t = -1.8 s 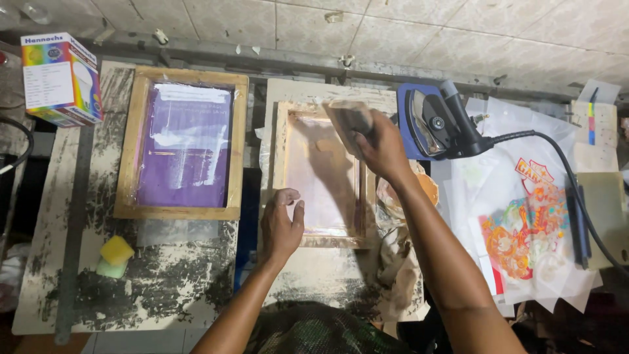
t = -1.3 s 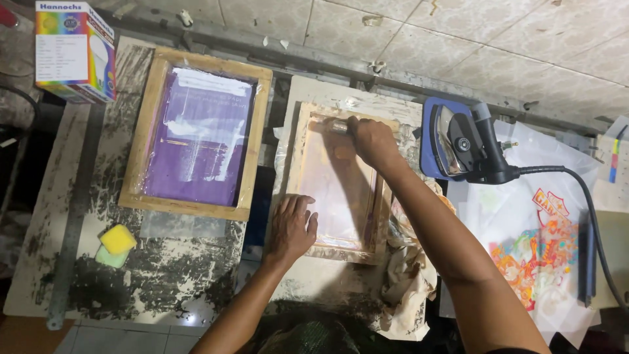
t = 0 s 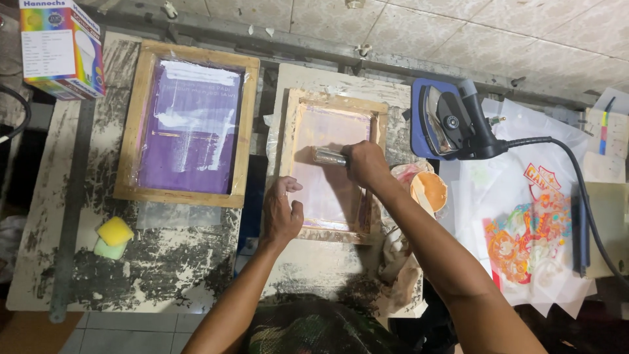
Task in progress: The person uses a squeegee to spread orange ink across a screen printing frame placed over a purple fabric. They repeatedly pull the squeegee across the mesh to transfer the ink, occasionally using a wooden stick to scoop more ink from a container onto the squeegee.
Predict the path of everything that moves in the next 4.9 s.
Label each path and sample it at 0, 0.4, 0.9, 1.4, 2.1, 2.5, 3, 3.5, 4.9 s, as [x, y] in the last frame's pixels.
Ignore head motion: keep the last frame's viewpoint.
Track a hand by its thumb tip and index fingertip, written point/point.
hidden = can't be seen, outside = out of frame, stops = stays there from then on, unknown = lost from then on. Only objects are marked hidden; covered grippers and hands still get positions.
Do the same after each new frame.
dark-handled squeegee: [332, 156] [330, 175] [330, 183] [329, 174] [329, 166] [346, 183] [373, 162] [357, 174] [316, 175]
flat wooden ink stick: [423, 199] [423, 199] [423, 199] [423, 199] [423, 199] [423, 199] [423, 199] [423, 199] [418, 226]
left hand: [293, 203]/[295, 184] [288, 206]/[290, 187] [290, 205]/[289, 189] [288, 207]/[285, 189] [285, 206]/[283, 191] [285, 206]/[282, 191] [291, 202]/[289, 192] [338, 185]/[329, 189] [301, 144]/[292, 144]
right hand: [354, 170]/[353, 166] [351, 189]/[349, 183] [343, 203]/[343, 196] [325, 203]/[334, 199] [314, 187]/[323, 187] [335, 184]/[341, 182] [379, 148]/[377, 148] [352, 165]/[352, 186] [458, 247]/[441, 242]

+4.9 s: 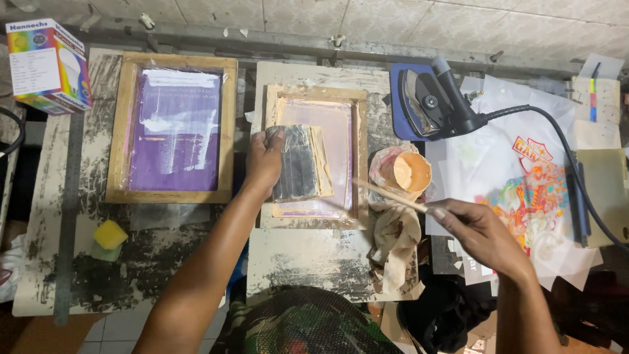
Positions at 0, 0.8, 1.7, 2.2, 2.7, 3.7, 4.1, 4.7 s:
dark-handled squeegee: [299, 162] [297, 162] [298, 169] [291, 176] [286, 186] [280, 189] [283, 186] [277, 186]
flat wooden ink stick: [395, 198] [360, 204] [356, 191] [354, 168] [347, 147] [323, 143] [330, 157] [356, 183]
left hand: [279, 132]/[273, 135] [280, 132]/[272, 134] [281, 136]/[275, 137] [273, 143]/[273, 142] [274, 151]/[273, 151] [263, 156]/[262, 156] [261, 154]/[263, 154] [257, 156]/[256, 154]
right hand: [436, 215]/[421, 213] [394, 207]/[383, 209] [392, 197]/[384, 199] [388, 174]/[382, 178] [370, 155]/[369, 158] [337, 185]/[331, 172] [334, 203]/[329, 190] [385, 214]/[375, 205]

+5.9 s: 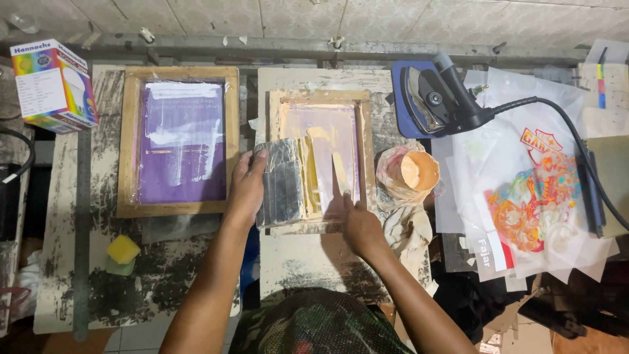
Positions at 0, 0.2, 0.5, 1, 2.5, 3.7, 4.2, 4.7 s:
dark-handled squeegee: [288, 182] [288, 184] [294, 187] [291, 203] [268, 200] [355, 190] [324, 119] [313, 122]
flat wooden ink stick: [342, 179] [362, 181] [361, 189] [351, 161] [334, 165] [420, 185] stops
left hand: [265, 153]/[265, 152] [267, 159]/[267, 156] [274, 167]/[279, 167] [279, 176]/[285, 177] [256, 178]/[258, 171] [325, 196]/[331, 202] [288, 193]/[280, 180] [286, 191]/[285, 181]
right hand: [348, 230]/[347, 199] [386, 223]/[379, 202] [395, 216]/[384, 208] [377, 186]/[369, 178] [347, 212]/[342, 200] [337, 220]/[338, 220] [336, 136]/[340, 128] [331, 134]/[325, 129]

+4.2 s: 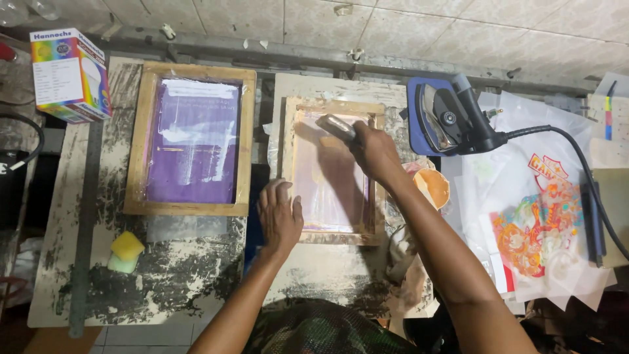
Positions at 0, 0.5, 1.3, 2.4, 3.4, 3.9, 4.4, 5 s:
dark-handled squeegee: [339, 129] [325, 130] [325, 147] [325, 157] [320, 176] [330, 167] [322, 139] [328, 162]
left hand: [298, 199]/[291, 186] [296, 197]/[295, 187] [294, 199]/[293, 189] [298, 197]/[293, 187] [294, 194]/[294, 187] [290, 192]/[296, 176] [286, 179]/[292, 165] [287, 180]/[293, 165]
right hand: [350, 147]/[354, 139] [342, 143]/[336, 138] [341, 158]/[341, 157] [347, 171]/[346, 165] [339, 185]/[337, 182] [337, 180]/[337, 171] [339, 149]/[341, 148] [336, 172]/[334, 171]

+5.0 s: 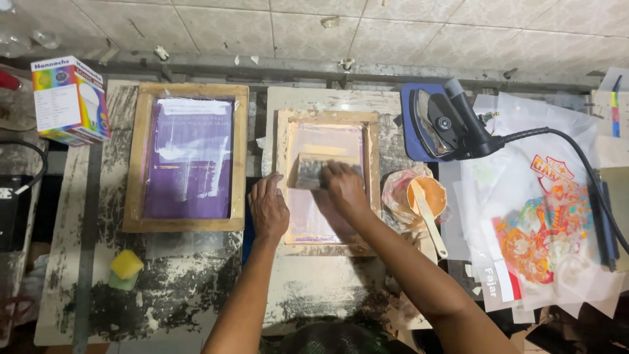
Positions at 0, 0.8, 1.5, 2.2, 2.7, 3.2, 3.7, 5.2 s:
dark-handled squeegee: [319, 172] [310, 193] [316, 138] [317, 158] [317, 148] [316, 187] [319, 187] [313, 139]
right hand: [328, 181]/[326, 181] [330, 199]/[331, 198] [334, 143]/[334, 144] [332, 165]/[331, 166] [334, 158]/[337, 155] [336, 197]/[338, 195] [336, 194]/[335, 193] [332, 148]/[333, 147]

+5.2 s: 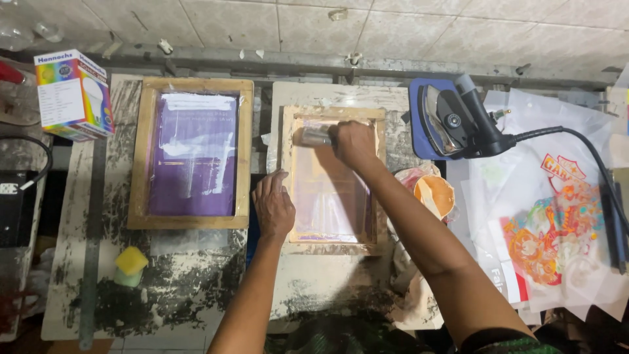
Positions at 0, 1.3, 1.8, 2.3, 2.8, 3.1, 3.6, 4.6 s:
dark-handled squeegee: [318, 135] [319, 154] [323, 152] [322, 133] [318, 198] [323, 213] [387, 188] [437, 174]
left hand: [281, 189]/[288, 175] [281, 189]/[287, 174] [281, 190]/[287, 175] [283, 191]/[289, 177] [284, 191]/[288, 175] [284, 191]/[289, 177] [303, 257]/[294, 244] [292, 243]/[286, 227]
right hand: [338, 144]/[339, 143] [336, 164]/[340, 162] [335, 158]/[333, 157] [341, 146]/[339, 140] [338, 213]/[342, 211] [343, 227]/[344, 223] [387, 205]/[397, 202] [425, 191]/[436, 179]

